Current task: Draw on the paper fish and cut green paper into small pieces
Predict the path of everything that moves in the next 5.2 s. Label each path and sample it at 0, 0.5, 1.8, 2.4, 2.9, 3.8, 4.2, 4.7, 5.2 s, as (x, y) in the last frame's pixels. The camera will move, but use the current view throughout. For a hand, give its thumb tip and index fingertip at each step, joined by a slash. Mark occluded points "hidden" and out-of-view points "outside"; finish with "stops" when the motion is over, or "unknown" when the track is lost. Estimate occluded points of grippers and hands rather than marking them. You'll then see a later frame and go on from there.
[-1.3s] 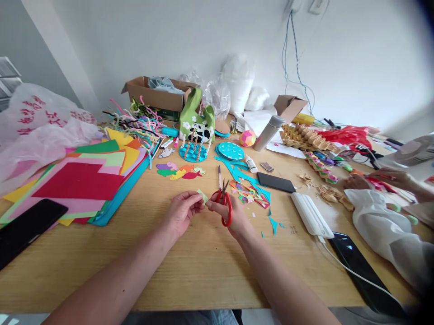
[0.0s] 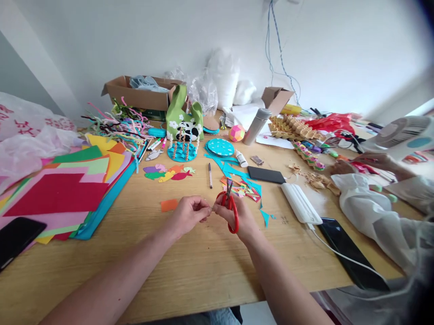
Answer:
red-handled scissors: (229, 208) (235, 239) (234, 240) (234, 242) (238, 242) (236, 208) (238, 198) (255, 230) (264, 222)
small light green paper piece: (211, 209) (226, 208) (224, 211) (226, 212) (228, 212) (200, 202) (200, 202) (240, 214) (234, 204)
left hand: (217, 209)/(211, 213) (229, 208)/(224, 212) (227, 212)/(223, 214) (228, 212)/(224, 215) (232, 216)/(227, 217) (200, 202)/(198, 202) (197, 201)/(196, 201) (233, 205)/(232, 202) (235, 203)/(231, 202)
right hand: (212, 203)/(220, 208) (224, 221)/(220, 240) (217, 225)/(221, 243) (218, 227)/(224, 244) (223, 225)/(227, 244) (232, 193)/(227, 219) (241, 182)/(228, 205) (263, 207)/(247, 233) (259, 204)/(251, 218)

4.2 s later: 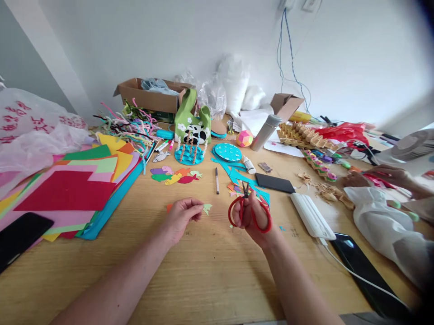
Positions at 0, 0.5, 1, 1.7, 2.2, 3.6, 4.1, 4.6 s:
red-handled scissors: (248, 208) (265, 243) (275, 235) (232, 213) (228, 215) (216, 230) stops
small light green paper piece: (207, 209) (249, 225) (242, 213) (208, 211) (201, 204) stops
left hand: (205, 207)/(203, 207) (242, 214)/(241, 211) (243, 213)/(239, 211) (214, 214)/(209, 214) (205, 204)/(202, 207) stops
right hand: (251, 191)/(237, 215) (274, 219)/(256, 246) (270, 215)/(260, 230) (213, 214)/(223, 215) (217, 203)/(216, 220) (202, 219)/(208, 236) stops

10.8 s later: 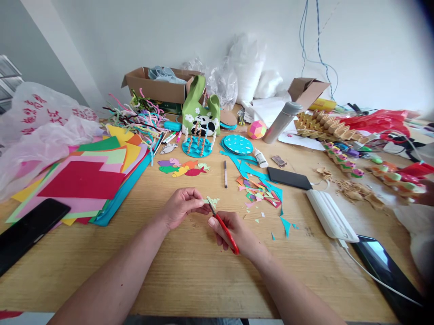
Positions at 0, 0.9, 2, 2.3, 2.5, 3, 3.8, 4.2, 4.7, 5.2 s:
left hand: (207, 203)/(203, 204) (207, 203)/(203, 203) (210, 198)/(207, 199) (212, 202)/(210, 204) (213, 203)/(213, 206) stops
right hand: (205, 219)/(217, 233) (204, 220)/(218, 233) (210, 211)/(212, 230) (207, 213)/(208, 229) stops

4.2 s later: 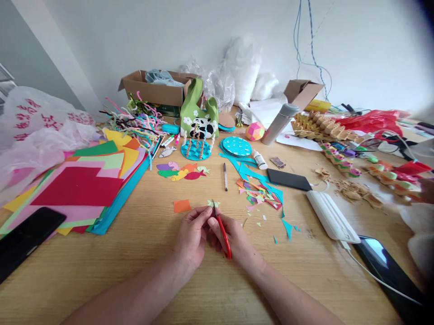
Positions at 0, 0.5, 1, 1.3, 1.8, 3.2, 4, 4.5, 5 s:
left hand: (215, 208)/(216, 211) (215, 208)/(216, 211) (214, 207)/(216, 211) (214, 208)/(214, 212) (210, 204)/(208, 206) (211, 209)/(208, 210) (210, 208)/(208, 210) (210, 207)/(207, 209) (210, 202)/(208, 204)
right hand: (206, 218)/(211, 234) (206, 218)/(212, 234) (207, 217)/(212, 234) (206, 217)/(211, 233) (209, 219)/(215, 237) (207, 226)/(220, 239) (207, 225)/(221, 237) (206, 227)/(220, 238) (210, 219)/(217, 234)

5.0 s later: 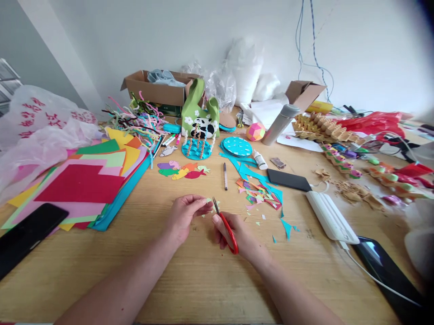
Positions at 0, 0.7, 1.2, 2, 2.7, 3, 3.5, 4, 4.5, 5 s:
red-handled scissors: (225, 227) (221, 230) (221, 229) (221, 229) (228, 223) (228, 226) (253, 207) (318, 205) (262, 211) (263, 205)
small light green paper piece: (209, 200) (209, 203) (209, 204) (209, 204) (200, 199) (206, 201) (204, 198) hidden hidden hidden
left hand: (210, 201)/(208, 202) (212, 204)/(211, 206) (211, 204)/(211, 208) (211, 204)/(210, 207) (202, 199)/(199, 202) (207, 201)/(203, 203) (206, 199)/(205, 201) (244, 216)/(252, 221) (218, 202)/(222, 201) (181, 202)/(180, 197)
right hand: (209, 216)/(216, 232) (204, 218)/(211, 233) (203, 218)/(210, 233) (203, 219)/(212, 233) (225, 198)/(218, 228) (222, 201)/(217, 233) (260, 185)/(243, 208) (353, 188)/(310, 196) (246, 197)/(247, 221) (250, 191)/(256, 211)

